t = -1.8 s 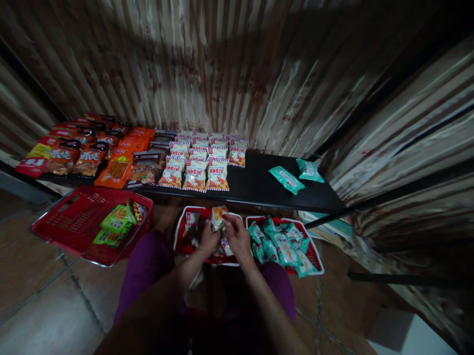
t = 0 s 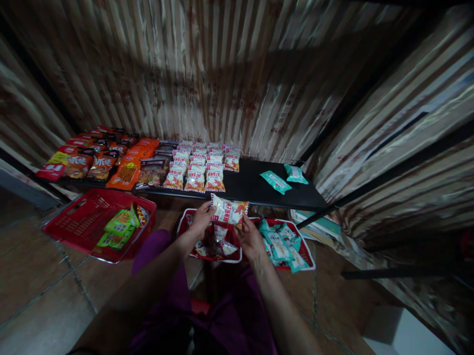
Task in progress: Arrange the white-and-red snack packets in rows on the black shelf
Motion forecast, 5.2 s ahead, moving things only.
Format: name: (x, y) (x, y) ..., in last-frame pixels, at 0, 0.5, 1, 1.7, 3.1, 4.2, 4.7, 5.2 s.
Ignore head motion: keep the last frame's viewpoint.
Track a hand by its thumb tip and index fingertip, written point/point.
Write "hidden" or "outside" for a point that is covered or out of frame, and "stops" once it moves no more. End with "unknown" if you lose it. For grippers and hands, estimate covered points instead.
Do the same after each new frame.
white-and-red snack packet: (230, 211) (227, 217) (225, 216) (228, 212) (222, 218) (227, 216) (217, 207) (219, 209)
left hand: (219, 207)/(216, 203) (218, 205)/(214, 204) (212, 203)/(208, 205) (216, 201)/(216, 198) (220, 203)/(220, 203) (220, 222)/(218, 218) (211, 213)/(209, 207) (213, 210)/(210, 208)
right hand: (244, 216)/(243, 216) (243, 221)/(247, 223) (239, 220)/(243, 222) (239, 226)/(242, 228) (234, 206)/(236, 206) (240, 202)/(244, 206) (226, 212)/(229, 208) (222, 222)/(224, 219)

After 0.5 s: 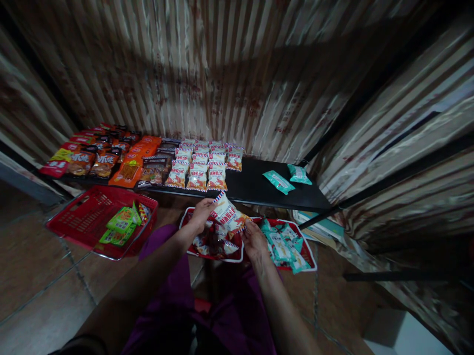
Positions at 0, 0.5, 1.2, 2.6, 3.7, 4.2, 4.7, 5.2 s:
white-and-red snack packet: (229, 216) (226, 215) (230, 211) (223, 217) (229, 215) (218, 206) (221, 208) (225, 206)
left hand: (220, 204)/(216, 203) (214, 201)/(210, 203) (218, 199)/(218, 197) (222, 202)/(221, 201) (222, 221)/(220, 217) (213, 212)/(211, 206) (214, 209)/(211, 206) (218, 209)/(214, 206)
right hand: (245, 220)/(249, 222) (241, 219)/(244, 221) (240, 225)/(243, 227) (236, 205)/(238, 205) (242, 201)/(246, 205) (228, 211)/(231, 207) (223, 221)/(225, 218) (226, 221)/(229, 218)

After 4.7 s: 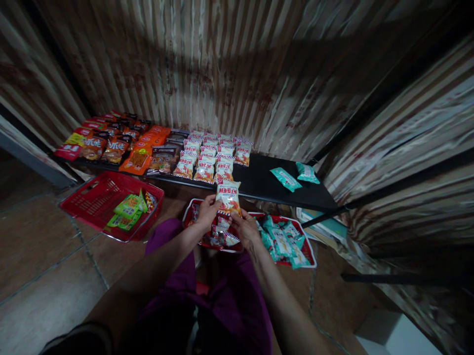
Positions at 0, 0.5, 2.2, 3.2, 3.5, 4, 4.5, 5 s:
white-and-red snack packet: (229, 199) (233, 198) (233, 207) (226, 203) (226, 197) (240, 192) (238, 198) (237, 199)
left hand: (222, 200)/(219, 197) (226, 200)/(222, 198) (232, 212)/(233, 199) (221, 179)/(218, 189) (217, 174)/(216, 181) (230, 188)/(231, 191) (228, 206)/(228, 202) (229, 211)/(232, 203)
right hand: (231, 212)/(232, 209) (234, 211)/(236, 209) (249, 195)/(247, 192) (240, 205)/(236, 203) (235, 214)/(235, 209) (241, 211)/(244, 209) (247, 203)/(252, 195) (245, 213)/(242, 194)

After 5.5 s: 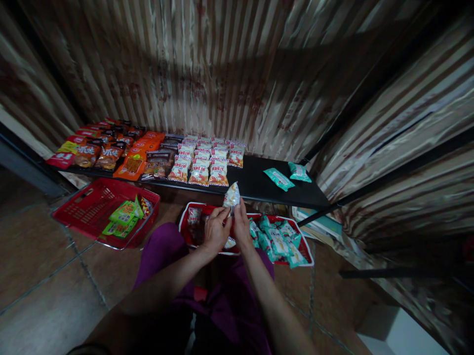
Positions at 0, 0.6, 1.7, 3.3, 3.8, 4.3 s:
white-and-red snack packet: (232, 197) (239, 205) (247, 178) (242, 162) stops
left hand: (230, 218)/(232, 208) (227, 213)/(228, 206) (242, 181)/(239, 174) (239, 168)/(236, 158) stops
right hand: (238, 206)/(239, 197) (242, 210)/(241, 205) (250, 186)/(252, 180) unknown

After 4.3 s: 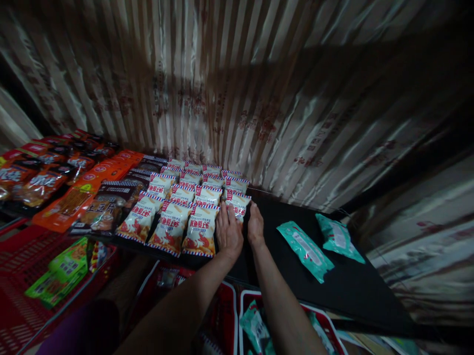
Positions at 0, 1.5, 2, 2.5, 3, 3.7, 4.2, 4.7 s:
white-and-red snack packet: (236, 209) (228, 217) stops
white-and-red snack packet: hidden hidden (190, 331) outside outside outside outside outside
right hand: (255, 205)/(250, 201) (205, 344)/(201, 341) (200, 334)/(195, 322) outside outside outside/(200, 353) outside outside/(235, 329)

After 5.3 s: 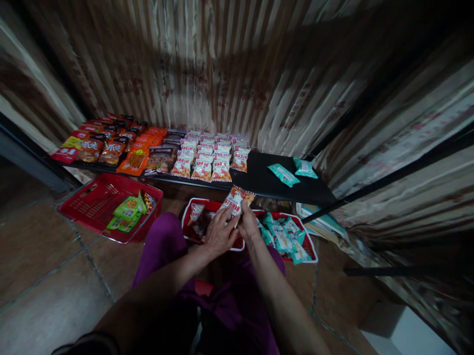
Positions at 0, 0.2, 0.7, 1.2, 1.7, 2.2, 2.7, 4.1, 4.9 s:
white-and-red snack packet: (236, 204) (238, 206) (231, 201) (229, 208) (228, 211) (230, 210) (231, 215) (236, 209) (228, 198)
left hand: (236, 232)/(242, 218) (235, 230)/(240, 220) (225, 207)/(224, 208) (218, 203)/(218, 197) (222, 188)/(221, 190) (227, 199)/(228, 198) (230, 199)/(230, 200) (227, 216)/(226, 214) (217, 205)/(217, 204)
right hand: (244, 199)/(237, 200) (247, 199)/(237, 202) (243, 203)/(240, 202) (242, 212)/(242, 213) (237, 220)/(235, 219) (246, 217)/(242, 216) (245, 203)/(247, 204) (253, 196)/(255, 198) (233, 212)/(235, 209)

